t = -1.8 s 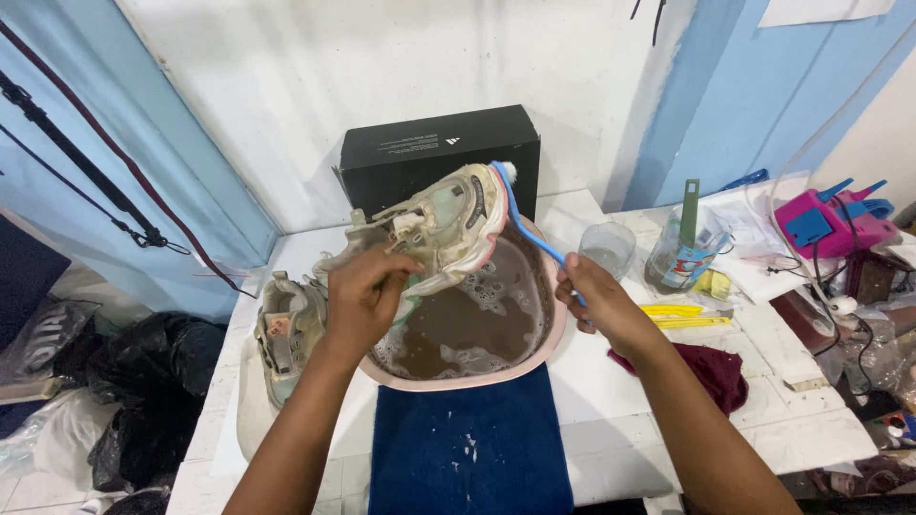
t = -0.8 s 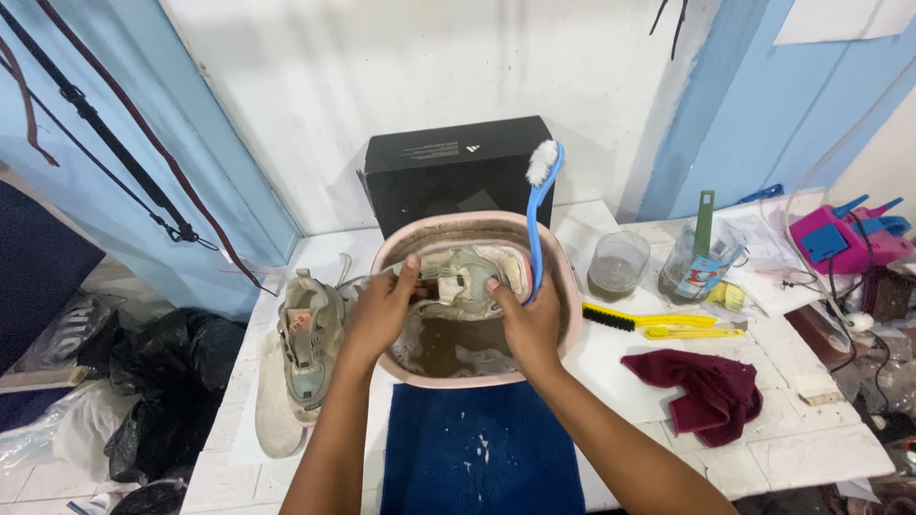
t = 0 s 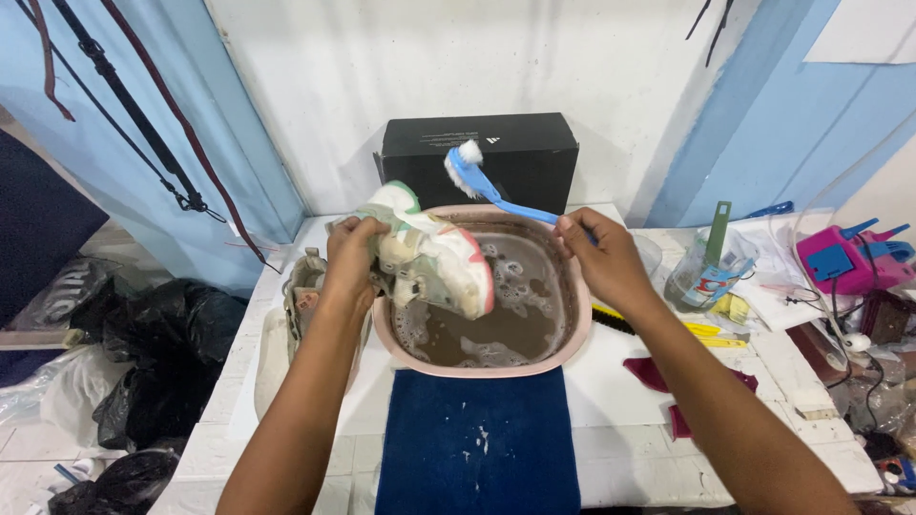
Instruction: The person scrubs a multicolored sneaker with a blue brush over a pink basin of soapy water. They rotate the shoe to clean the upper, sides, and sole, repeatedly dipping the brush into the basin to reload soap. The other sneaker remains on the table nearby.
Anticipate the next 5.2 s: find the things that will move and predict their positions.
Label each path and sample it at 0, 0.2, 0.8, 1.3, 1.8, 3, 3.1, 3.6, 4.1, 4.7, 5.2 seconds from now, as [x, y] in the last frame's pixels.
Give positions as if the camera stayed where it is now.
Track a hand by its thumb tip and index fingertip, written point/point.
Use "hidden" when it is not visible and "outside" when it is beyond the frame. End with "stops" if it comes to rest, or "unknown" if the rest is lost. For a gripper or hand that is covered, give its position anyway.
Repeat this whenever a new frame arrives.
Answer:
multicolored sneaker with green and pink sole: [426, 255] [410, 260] [430, 294] [439, 291] [438, 293] [441, 292] [442, 295] [441, 293] [439, 297] stops
blue long-handled brush: [515, 207] [522, 220] [532, 225] [558, 204] [559, 209] [518, 267] [506, 283] [500, 306] [506, 301] [510, 291] [500, 317]
left hand: [396, 219]/[372, 216] [390, 197]/[375, 202] [453, 232]/[433, 232] [462, 242]/[446, 238] [459, 240]/[443, 237] [458, 239]/[441, 236] [459, 240]/[441, 236] [462, 241]/[448, 236] [460, 243]/[448, 239] [458, 240]/[447, 237] [453, 239]/[442, 237]
right hand: [557, 213]/[552, 233] [556, 218]/[569, 228] [548, 213]/[580, 207] [579, 195]/[609, 185] [580, 201]/[611, 190] [533, 255]/[559, 251] [522, 271]/[548, 268] [515, 295]/[546, 290] [521, 286]/[550, 281] [526, 282]/[556, 281] [516, 310]/[545, 305]

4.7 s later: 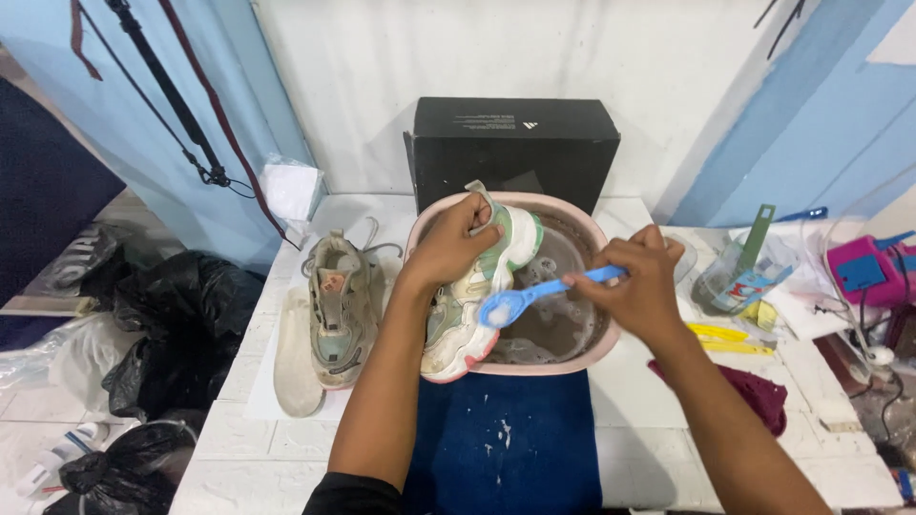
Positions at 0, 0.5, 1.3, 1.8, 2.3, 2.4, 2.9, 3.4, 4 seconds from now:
blue long-handled brush: [548, 288] [536, 313] [524, 341] [535, 348] [548, 318] [529, 342] [526, 324] [527, 328] [549, 279]
left hand: [496, 231]/[484, 227] [490, 230]/[478, 226] [481, 229]/[473, 226] [469, 227]/[465, 225] [481, 227]/[472, 227] [481, 228]/[473, 227] [486, 227]/[476, 228] [488, 226]/[479, 227] [495, 228]/[482, 228]
right hand: [566, 279]/[598, 280] [554, 307]/[584, 304] [537, 328]/[573, 329] [547, 345]/[588, 353] [559, 314]/[593, 321] [534, 331]/[571, 338] [532, 315]/[565, 316] [531, 317]/[568, 315] [564, 264]/[594, 267]

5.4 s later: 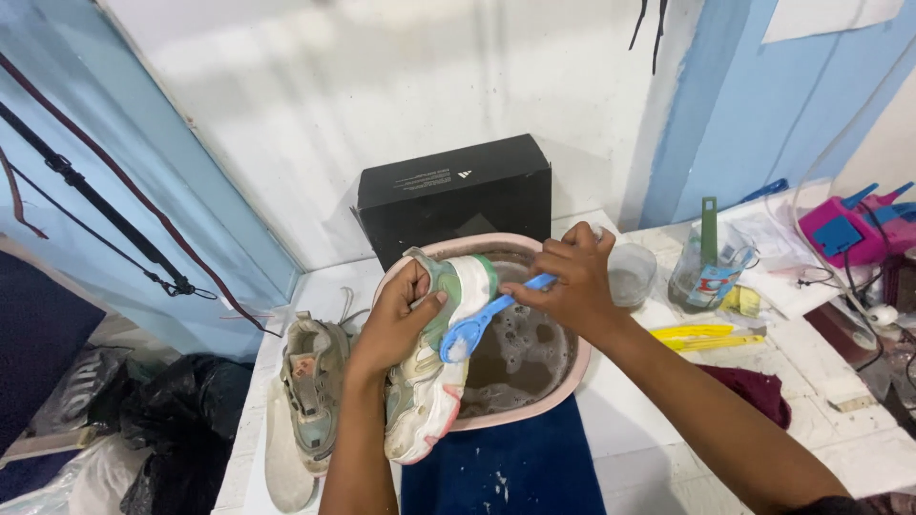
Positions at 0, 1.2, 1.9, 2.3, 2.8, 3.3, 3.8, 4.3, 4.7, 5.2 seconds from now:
multicolored sneaker with green and pink sole: [435, 351] [421, 353] [406, 385] [409, 379] [406, 375] [412, 374] [419, 372] [435, 341] [420, 332] [433, 337]
blue long-handled brush: [501, 303] [574, 290] [556, 371] [561, 362] [562, 364] [548, 389] [548, 378] [517, 377] [529, 361] [525, 370]
left hand: [442, 293]/[423, 296] [432, 336]/[426, 311] [486, 394]/[474, 368] [487, 376]/[472, 384] [482, 373]/[462, 396] [489, 379]/[462, 400] [478, 355]/[463, 372] [449, 365]/[418, 383] [466, 351]/[430, 379] [437, 345]/[425, 371]
right hand: [502, 282]/[538, 283] [581, 286]/[602, 293] [563, 372]/[593, 370] [570, 360]/[598, 360] [574, 364]/[604, 364] [555, 384]/[581, 387] [553, 375]/[581, 373] [519, 371]/[551, 365] [537, 353]/[571, 349] [531, 368]/[561, 363]

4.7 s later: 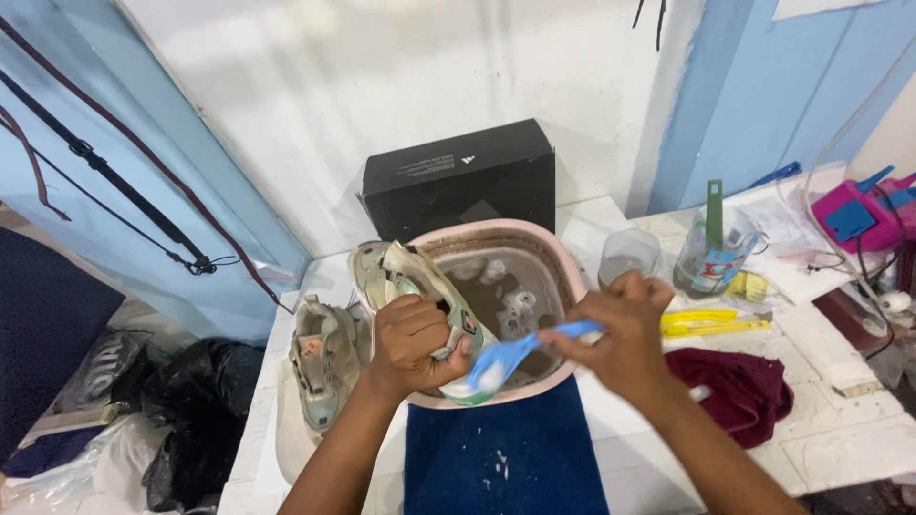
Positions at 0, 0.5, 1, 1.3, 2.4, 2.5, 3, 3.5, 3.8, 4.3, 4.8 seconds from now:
multicolored sneaker with green and pink sole: [425, 312] [438, 317] [426, 309] [439, 277] [444, 312] [455, 309] [460, 293] [448, 285] [443, 286] [442, 293] [426, 291]
blue long-handled brush: [532, 342] [529, 350] [569, 304] [535, 314] [526, 308] [495, 343] [506, 316] [508, 302] [496, 320] [529, 279] [502, 267]
left hand: [469, 330]/[435, 358] [441, 324]/[431, 351] [377, 290]/[397, 285] [404, 247]/[404, 240] [408, 320]/[378, 336] [403, 318]/[375, 332] [408, 298]/[391, 310] [413, 287]/[387, 305] [402, 286]/[379, 304] [388, 294]/[366, 306] [375, 288]/[357, 299]
right hand: [541, 334]/[575, 330] [535, 348]/[565, 344] [571, 303]/[591, 310] [535, 312]/[557, 320] [536, 301]/[561, 303] [501, 334]/[527, 333] [515, 309]/[532, 308] [516, 295]/[530, 292] [502, 318]/[516, 314] [534, 271]/[547, 271] [507, 254]/[521, 253]

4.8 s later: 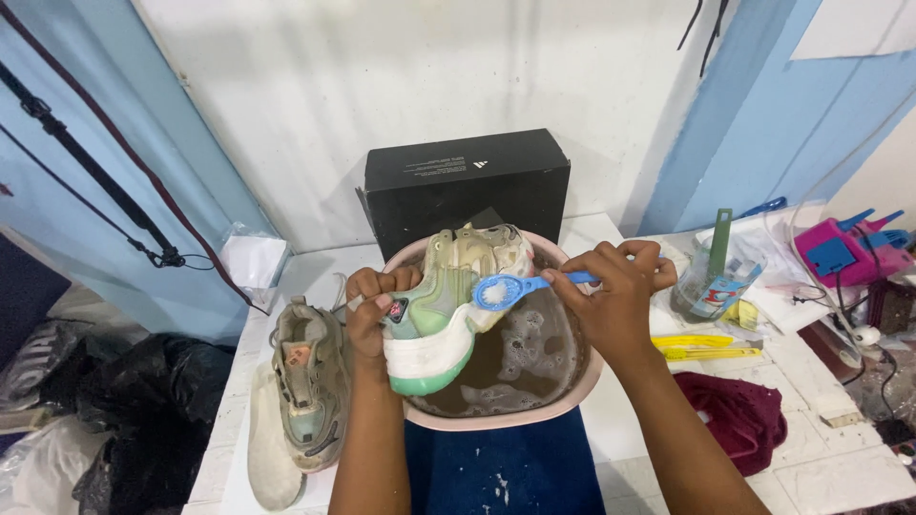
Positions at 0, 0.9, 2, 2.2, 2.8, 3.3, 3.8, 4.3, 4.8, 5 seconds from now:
multicolored sneaker with green and pink sole: [448, 303] [440, 311] [415, 294] [425, 296] [421, 285] [445, 282] [423, 270] [404, 271] stops
blue long-handled brush: [538, 283] [573, 277] [548, 334] [551, 293] [532, 266] [533, 260] [542, 248] [536, 327] [568, 211] [558, 189]
left hand: [393, 296]/[369, 308] [377, 302]/[357, 312] [423, 283]/[407, 303] [412, 276]/[417, 296] [403, 295]/[406, 302] [464, 289]/[437, 275] [444, 261]/[439, 243] [442, 255]/[442, 238] [438, 252]/[437, 231] [437, 253]/[432, 232]
right hand: [544, 270]/[561, 270] [586, 271]/[598, 271] [561, 333]/[568, 328] [570, 292]/[576, 286] [545, 286]/[544, 305] [496, 313]/[527, 294] [559, 260]/[562, 280] [551, 323]/[547, 320] [576, 212]/[587, 206] [565, 198]/[575, 184]

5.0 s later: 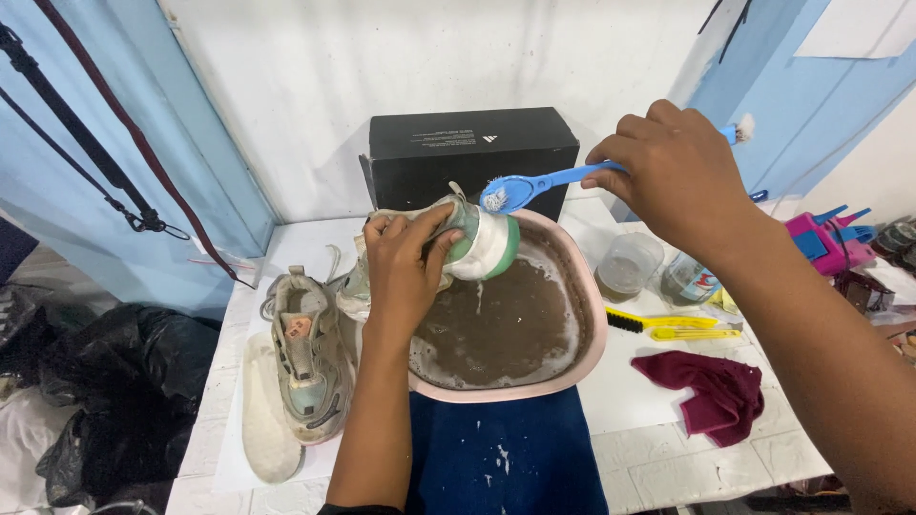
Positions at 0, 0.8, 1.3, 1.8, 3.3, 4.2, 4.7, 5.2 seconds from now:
multicolored sneaker with green and pink sole: [426, 250] [426, 253] [422, 257] [411, 257] [428, 273] [439, 218] [438, 226] [455, 240]
blue long-handled brush: [580, 173] [572, 297] [571, 212] [558, 220] [537, 303] [537, 323] [565, 287] [561, 177]
left hand: [456, 231]/[452, 209] [461, 228]/[453, 207] [467, 232]/[460, 207] [465, 235]/[467, 212] [494, 255]/[490, 226] [443, 214]/[420, 244] [399, 204]/[410, 221] [428, 205]/[439, 221]
right hand: [587, 183]/[597, 169] [587, 294]/[586, 286] [582, 217]/[589, 208] [571, 219]/[575, 212] [549, 289]/[563, 291] [533, 325]/[550, 316] [584, 291]/[586, 282] [581, 178]/[586, 170]

